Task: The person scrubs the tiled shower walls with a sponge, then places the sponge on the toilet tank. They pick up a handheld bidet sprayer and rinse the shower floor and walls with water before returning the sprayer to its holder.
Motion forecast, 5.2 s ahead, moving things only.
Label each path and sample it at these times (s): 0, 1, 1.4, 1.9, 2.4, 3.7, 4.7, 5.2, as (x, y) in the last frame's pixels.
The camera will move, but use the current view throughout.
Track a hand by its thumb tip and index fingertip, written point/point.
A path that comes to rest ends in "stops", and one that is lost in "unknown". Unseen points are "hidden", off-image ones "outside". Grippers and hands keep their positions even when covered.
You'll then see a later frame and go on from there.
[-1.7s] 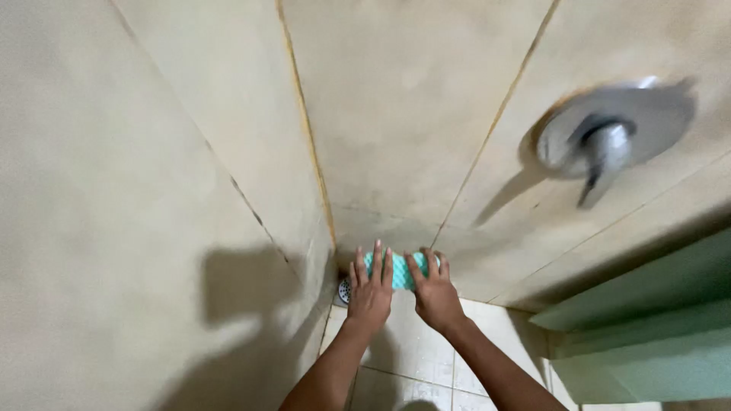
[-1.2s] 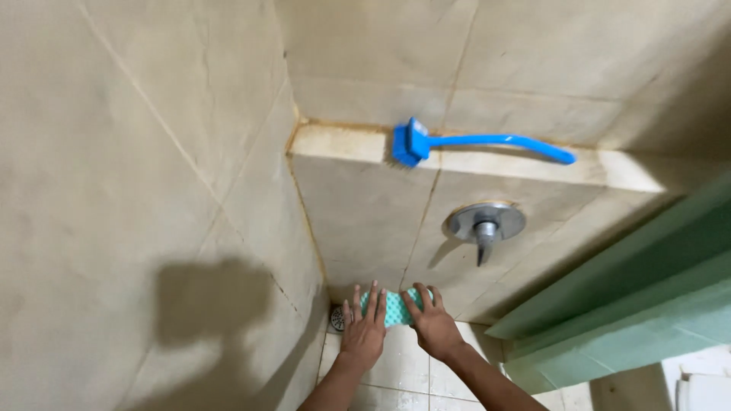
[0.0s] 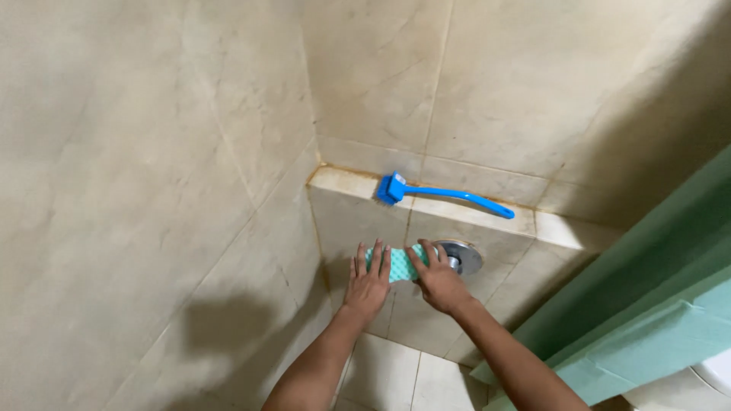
teal and green sponge: (400, 264) (344, 238) (309, 236) (274, 268) (178, 324) (151, 291) outside outside
left hand: (391, 285)/(387, 249) (340, 261)/(332, 224) (299, 259)/(289, 227) (280, 290)/(256, 270) (191, 366)/(159, 337) (167, 305)/(122, 297) outside outside
right hand: (417, 282)/(407, 247) (363, 252)/(346, 222) (331, 246)/(310, 221) (299, 267)/(270, 254) (219, 310)/(181, 315) (183, 289)/(152, 271) outside outside

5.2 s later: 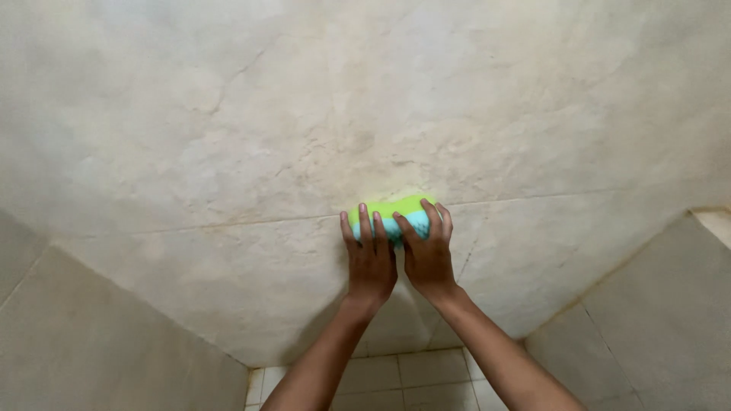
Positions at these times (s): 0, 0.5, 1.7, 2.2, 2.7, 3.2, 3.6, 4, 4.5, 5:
teal and green sponge: (391, 217) (495, 250) outside hidden hidden hidden hidden hidden hidden hidden
left hand: (387, 240)/(377, 214) (477, 266)/(476, 235) outside outside unknown
right hand: (407, 237)/(396, 215) (498, 268)/(497, 243) outside unknown

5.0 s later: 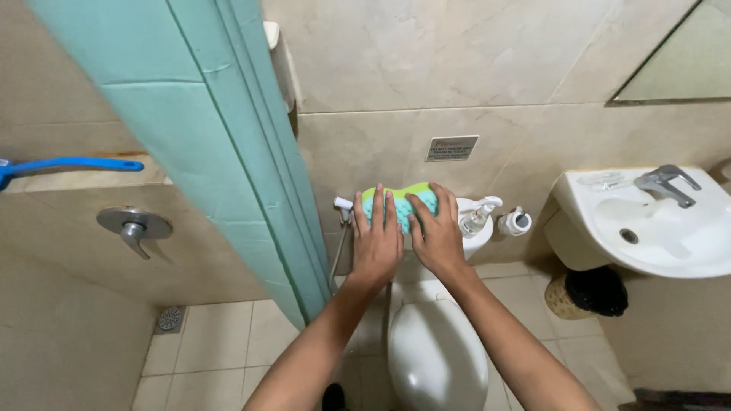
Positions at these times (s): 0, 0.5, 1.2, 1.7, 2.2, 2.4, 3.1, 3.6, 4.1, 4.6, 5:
teal and green sponge: (399, 207) (429, 210) (418, 221) (417, 220) (418, 218) (418, 221) (415, 209) stops
left hand: (398, 226)/(388, 194) (427, 230)/(416, 202) (412, 238)/(409, 218) (417, 245)/(408, 221) (416, 241)/(405, 217) (415, 242)/(406, 219) (427, 268)/(411, 244) (439, 307)/(423, 278) (427, 321)/(407, 292) (353, 350)/(329, 323) (279, 388)/(251, 363)
right hand: (412, 217)/(409, 196) (439, 216)/(435, 200) (425, 225)/(422, 212) (422, 232)/(423, 214) (423, 234)/(424, 214) (423, 237)/(424, 215) (444, 267)/(447, 242) (465, 307)/(466, 283) (461, 320)/(461, 293) (402, 331)/(400, 304) (328, 355)/(326, 325)

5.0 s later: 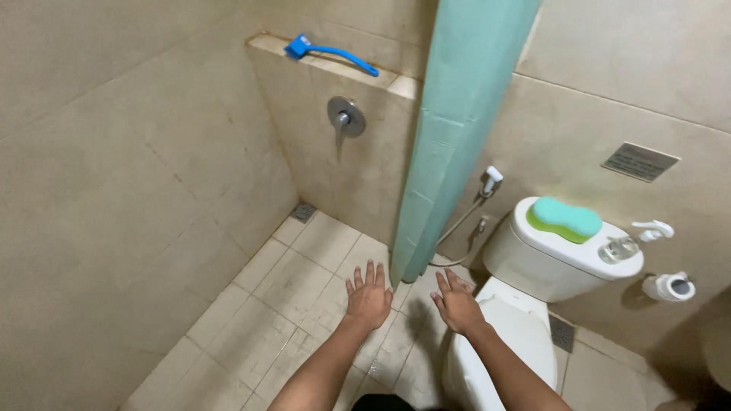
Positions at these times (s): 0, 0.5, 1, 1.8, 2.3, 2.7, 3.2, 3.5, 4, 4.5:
left hand: (390, 292)/(378, 264) (332, 297)/(315, 275) (342, 277)/(324, 258) (468, 255)/(460, 231) (475, 233)/(469, 209) (462, 214)/(461, 192) (469, 212)/(466, 196) (470, 209)/(463, 198) (458, 210)/(449, 198) (456, 209)/(448, 205)
right hand: (433, 294)/(440, 273) (371, 288)/(373, 267) (376, 271)/(375, 251) (494, 264)/(498, 244) (495, 243)/(506, 224) (485, 216)/(497, 206) (486, 203)/(498, 194) (485, 200)/(502, 191) (481, 194)/(489, 188) (482, 186)/(489, 178)

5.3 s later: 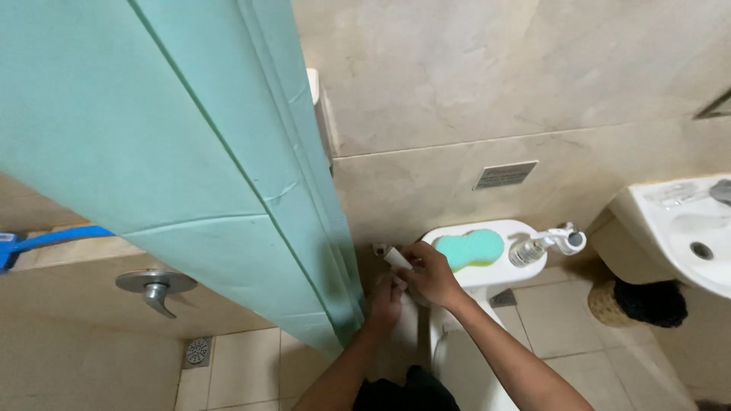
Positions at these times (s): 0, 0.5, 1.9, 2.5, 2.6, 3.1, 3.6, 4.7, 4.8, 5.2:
white handheld bidet sprayer: (399, 264) (442, 283) outside outside outside outside outside outside outside outside
left hand: (399, 284)/(400, 278) (439, 310)/(437, 304) outside outside outside outside outside outside stops
right hand: (397, 268)/(403, 257) (429, 279)/(430, 285) outside outside outside outside outside outside outside outside

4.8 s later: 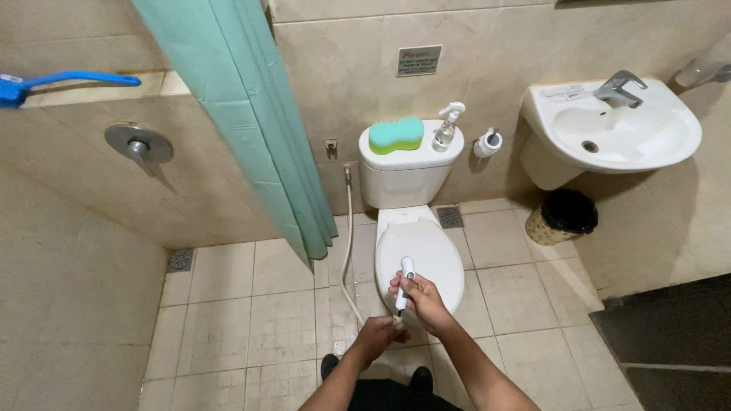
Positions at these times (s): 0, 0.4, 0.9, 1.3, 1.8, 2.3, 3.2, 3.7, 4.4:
white handheld bidet sprayer: (405, 280) (402, 279) (400, 267) (386, 259) (338, 242) (293, 237) (159, 251) (152, 234) (154, 234)
left hand: (402, 325)/(406, 333) (400, 324)/(404, 332) (407, 317)/(411, 316) (394, 304)/(400, 306) (358, 284)/(363, 284) (320, 273)/(326, 273) (203, 275)/(212, 273) (201, 256)/(209, 251) (202, 251)/(213, 249)
right hand: (404, 277)/(396, 275) (401, 279)/(392, 273) (396, 271)/(389, 263) (382, 260)/(376, 256) (332, 243)/(326, 243) (287, 235)/(281, 239) (145, 251)/(144, 257) (142, 237)/(136, 241) (146, 237)/(142, 242)

